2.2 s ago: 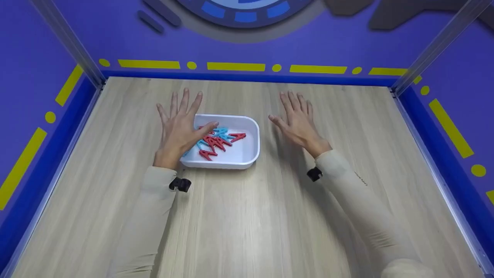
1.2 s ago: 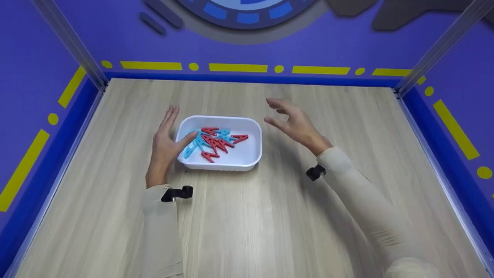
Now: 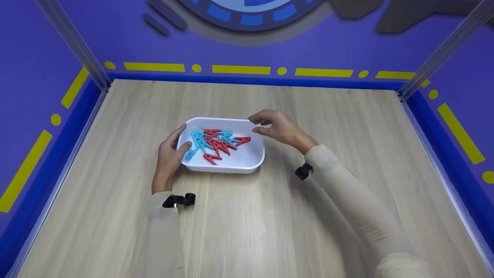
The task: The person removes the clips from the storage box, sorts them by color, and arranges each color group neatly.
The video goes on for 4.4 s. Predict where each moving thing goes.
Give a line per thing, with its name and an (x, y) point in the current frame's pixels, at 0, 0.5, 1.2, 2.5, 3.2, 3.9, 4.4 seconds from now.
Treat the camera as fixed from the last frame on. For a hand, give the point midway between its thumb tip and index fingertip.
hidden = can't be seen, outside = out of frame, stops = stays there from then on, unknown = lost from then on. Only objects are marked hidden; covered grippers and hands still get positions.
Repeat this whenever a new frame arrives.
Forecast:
red plastic clip: (242, 141) (242, 141) (242, 140) (242, 131) (263, 114) (277, 112) (280, 113)
right hand: (254, 129) (247, 136) (241, 143) (241, 137) (262, 118) (276, 117) (279, 119)

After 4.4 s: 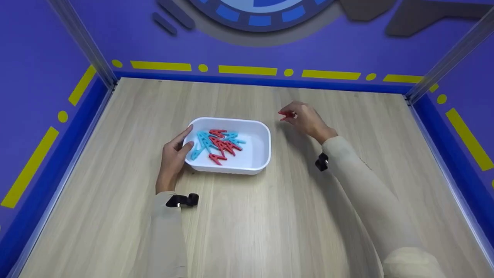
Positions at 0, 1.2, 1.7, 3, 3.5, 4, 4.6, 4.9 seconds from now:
right hand: (285, 121) (294, 120) (289, 124) (283, 125) (283, 122) (283, 119) (280, 114) (263, 110)

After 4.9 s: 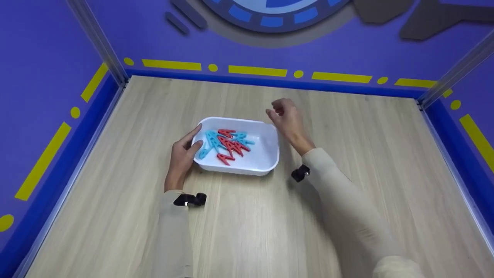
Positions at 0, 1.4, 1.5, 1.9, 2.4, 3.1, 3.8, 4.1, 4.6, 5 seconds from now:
red plastic clip: (241, 147) (241, 147) (241, 147) (237, 145) (237, 145) (236, 139) (267, 114) (284, 106) (301, 106) (305, 108)
right hand: (273, 111) (243, 152) (243, 152) (243, 153) (243, 152) (243, 147) (273, 121) (289, 114) (304, 113) (308, 115)

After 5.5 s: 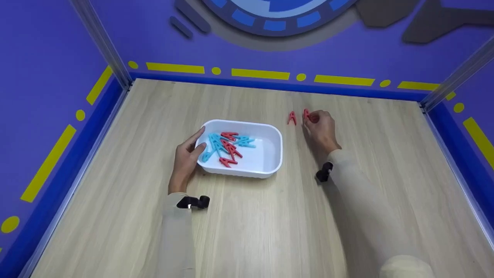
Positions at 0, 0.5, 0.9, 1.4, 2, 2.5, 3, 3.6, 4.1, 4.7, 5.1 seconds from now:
right hand: (310, 122) (308, 123) (307, 123) (308, 119) (287, 112) (263, 125) (241, 147) (238, 153) (235, 156) (236, 156) (239, 154)

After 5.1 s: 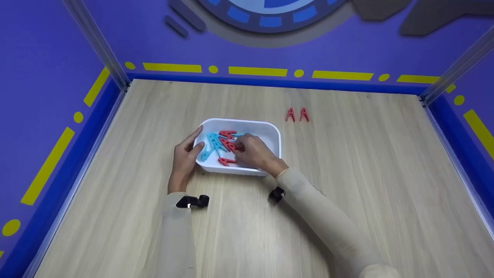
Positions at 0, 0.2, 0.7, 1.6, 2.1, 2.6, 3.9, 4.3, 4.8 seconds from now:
red plastic clip: (232, 147) (232, 145) (240, 138) (264, 121) (279, 115) (298, 113) (321, 114) stops
right hand: (237, 152) (238, 151) (246, 143) (269, 127) (284, 121) (302, 119) (324, 120) stops

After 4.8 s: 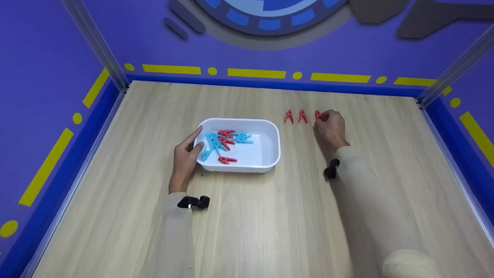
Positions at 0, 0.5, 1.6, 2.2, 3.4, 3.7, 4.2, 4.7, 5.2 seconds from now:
right hand: (321, 122) (320, 121) (289, 115) (260, 128) (233, 142) (231, 146) stops

